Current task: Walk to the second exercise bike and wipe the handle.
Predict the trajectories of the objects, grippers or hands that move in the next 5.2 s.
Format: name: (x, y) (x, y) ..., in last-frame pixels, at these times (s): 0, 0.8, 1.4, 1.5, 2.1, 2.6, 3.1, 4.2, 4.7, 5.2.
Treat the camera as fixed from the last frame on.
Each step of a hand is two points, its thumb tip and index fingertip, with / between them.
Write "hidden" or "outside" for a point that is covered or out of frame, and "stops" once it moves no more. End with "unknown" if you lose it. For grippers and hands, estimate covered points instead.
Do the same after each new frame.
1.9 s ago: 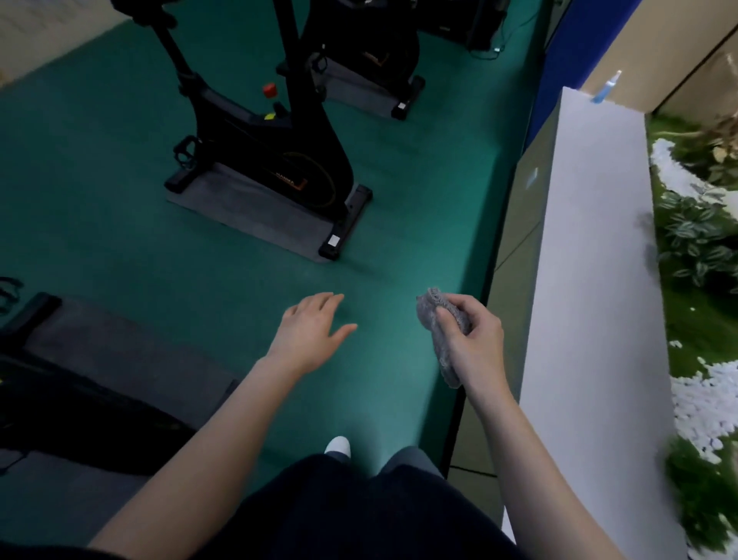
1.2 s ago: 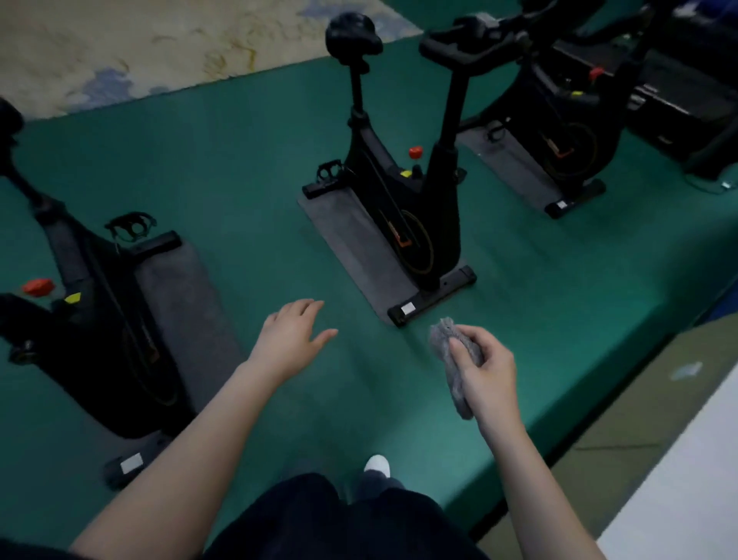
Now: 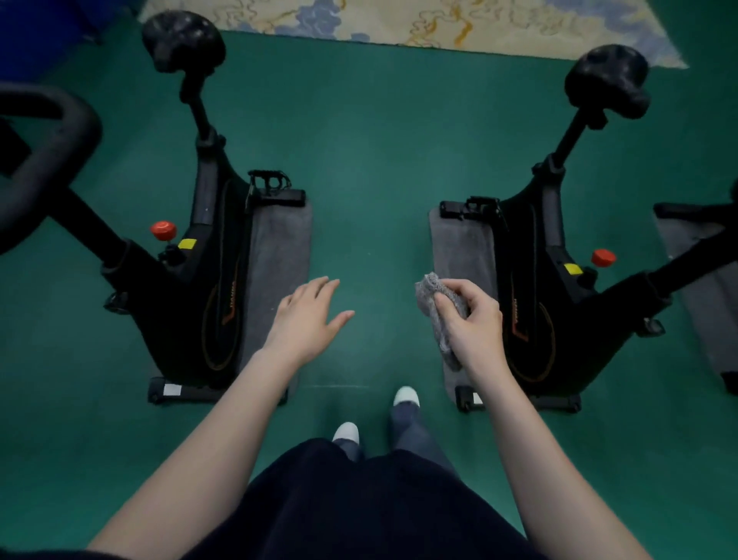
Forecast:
gray cleaning cloth: (439, 315) (452, 156) (366, 74) (350, 60) (223, 38) (161, 39) (68, 12) outside outside outside
left hand: (351, 308)/(334, 275) (368, 192)/(337, 178) (301, 126)/(272, 120) (290, 114)/(260, 109) (211, 114)/(176, 124) (192, 136)/(162, 163) (186, 186)/(161, 226) outside outside outside
right hand: (438, 296)/(432, 287) (443, 144)/(440, 135) (356, 65)/(352, 57) (339, 52)/(334, 43) (209, 33)/(201, 28) (145, 40)/(140, 36) (52, 17)/outside outside outside outside

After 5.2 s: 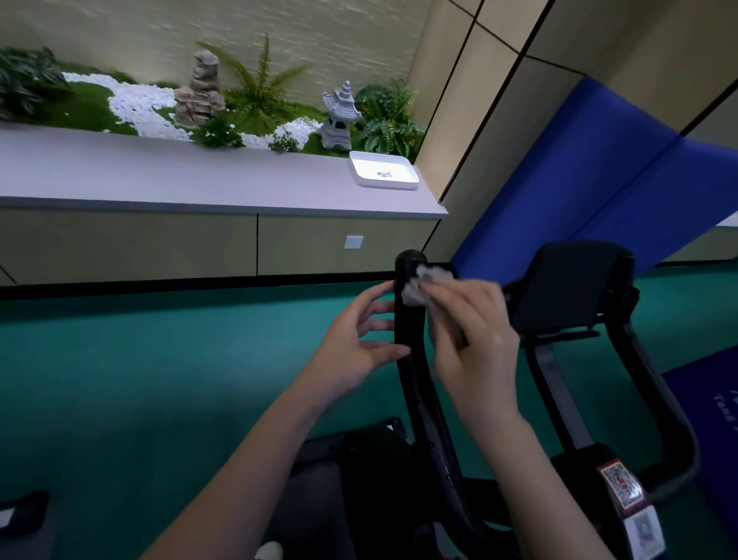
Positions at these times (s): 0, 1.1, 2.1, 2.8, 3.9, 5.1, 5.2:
gray cleaning cloth: (429, 290) (425, 316) (425, 362) (444, 353) (375, 296) (386, 402) (390, 374)
left hand: (406, 350)/(398, 285) (404, 352)/(401, 300) (406, 342)/(396, 291) (407, 365)/(402, 314) (424, 398)/(406, 357) (420, 430)/(406, 387) (420, 435)/(402, 385)
right hand: (436, 302)/(429, 285) (437, 291)/(420, 279) (431, 335)/(412, 325) (456, 361)/(439, 333) (378, 278)/(358, 285) (391, 381)/(375, 393) (404, 359)/(382, 367)

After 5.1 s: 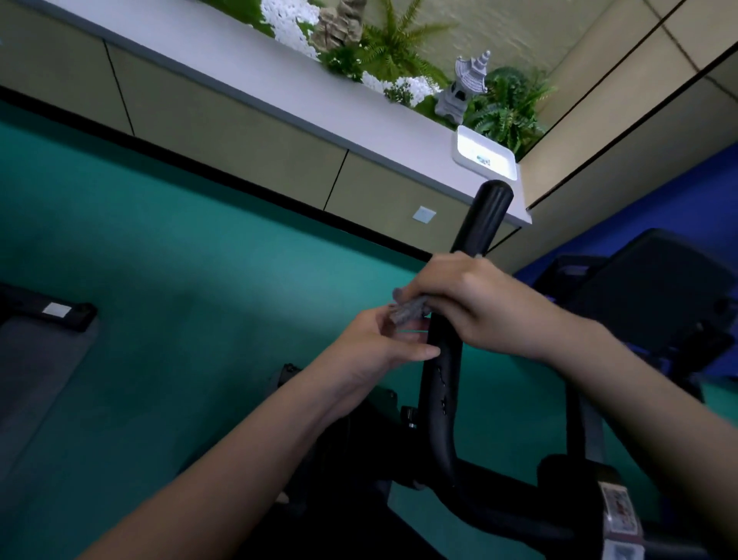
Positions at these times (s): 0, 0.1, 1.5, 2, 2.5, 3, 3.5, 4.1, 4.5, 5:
gray cleaning cloth: (411, 312) (427, 285) (467, 394) (473, 365) (449, 349) (434, 347) (459, 397) (460, 429) (485, 464) (460, 525)
left hand: (431, 356)/(433, 317) (428, 360)/(431, 311) (442, 307)/(460, 290) (444, 306)/(461, 290) (435, 300)/(458, 288) (436, 295)/(460, 288) (438, 306)/(459, 290) (460, 355)/(472, 336) (471, 375)/(464, 364) (466, 358)/(463, 363)
right hand: (424, 294)/(403, 299) (447, 277)/(422, 274) (447, 335)/(430, 325) (477, 353)/(468, 326) (452, 368)/(440, 344) (436, 376)/(427, 344) (469, 415)/(467, 382) (478, 404)/(461, 384) (499, 475)/(491, 443) (471, 547)/(496, 540)

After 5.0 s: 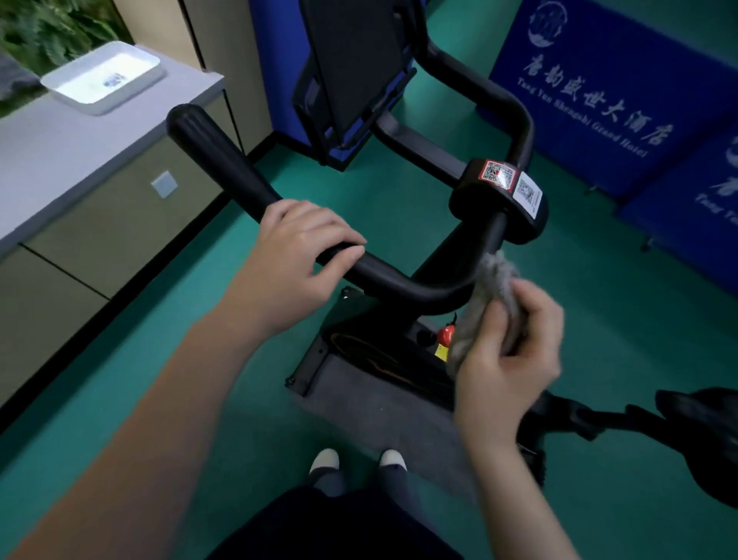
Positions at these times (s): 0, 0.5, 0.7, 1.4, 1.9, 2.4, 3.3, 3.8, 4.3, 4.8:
gray cleaning cloth: (482, 306) (456, 329) (455, 321) (383, 329) (334, 341) (341, 332) (487, 280) (506, 220) (458, 230) (466, 227)
left hand: (361, 244)/(362, 245) (356, 250)/(360, 244) (358, 253)/(363, 244) (356, 253)/(361, 244) (343, 243)/(360, 240) (342, 242)/(359, 240) (424, 273)/(410, 280) (437, 269)/(420, 278) (468, 286)/(445, 288) (465, 288)/(444, 289)
right hand: (497, 304)/(499, 284) (474, 332)/(481, 312) (476, 315)/(489, 302) (404, 329)/(424, 328) (355, 329)/(366, 323) (362, 306)/(371, 290) (492, 287)/(493, 264) (522, 223)/(507, 209) (478, 223)/(458, 222) (475, 225)/(463, 224)

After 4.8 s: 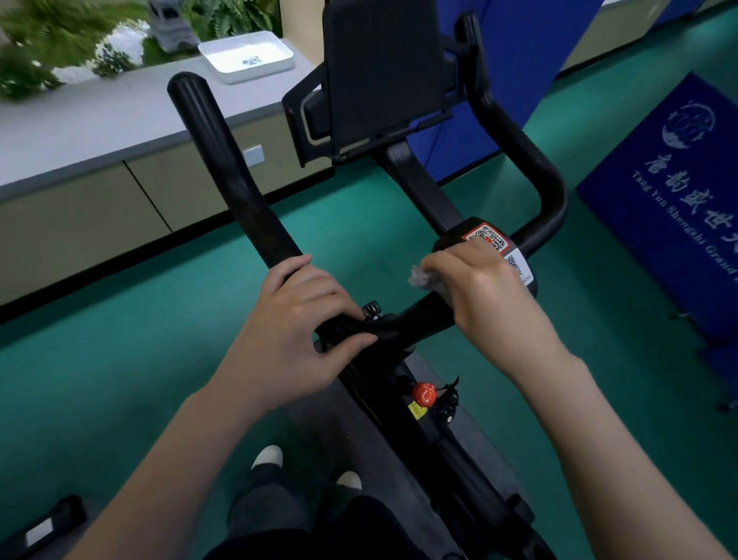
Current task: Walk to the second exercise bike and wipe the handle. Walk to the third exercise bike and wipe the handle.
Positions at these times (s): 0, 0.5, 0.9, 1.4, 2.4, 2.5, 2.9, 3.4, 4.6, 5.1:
gray cleaning cloth: (427, 279) (469, 348) (423, 365) (394, 361) (305, 366) (273, 381) (196, 521) outside hidden hidden
left hand: (378, 334)/(362, 328) (379, 332)/(362, 326) (379, 334)/(361, 326) (376, 332)/(359, 326) (228, 327)/(243, 303) (199, 345)/(213, 316) (119, 533)/(95, 474) outside unknown
right hand: (437, 281)/(425, 275) (490, 341)/(491, 324) (444, 347)/(449, 340) (427, 341)/(432, 339) (330, 347)/(327, 335) (291, 355)/(289, 342) (205, 473)/(175, 499) outside unknown

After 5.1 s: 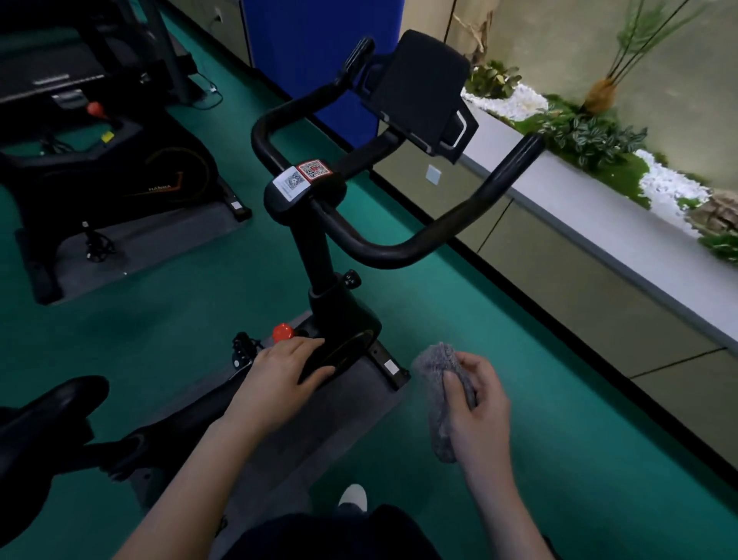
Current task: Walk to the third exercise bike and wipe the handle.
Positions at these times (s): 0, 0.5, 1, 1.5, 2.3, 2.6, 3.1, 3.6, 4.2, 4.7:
gray cleaning cloth: (438, 393) (399, 314) (342, 206) (322, 203) (334, 190) (332, 213) (314, 210) (293, 249) (315, 267) (363, 269)
left hand: (331, 364)/(324, 334) (309, 288)/(310, 264) (297, 186)/(309, 171) (305, 180)/(316, 164) stops
right hand: (444, 372)/(441, 366) (407, 298)/(404, 283) (355, 197)/(345, 178) (327, 219)/(323, 201) (340, 190)/(334, 180) (337, 219)/(341, 206) (319, 219)/(322, 209) (316, 236)/(314, 228) (334, 257)/(334, 248) (381, 262)/(389, 252)

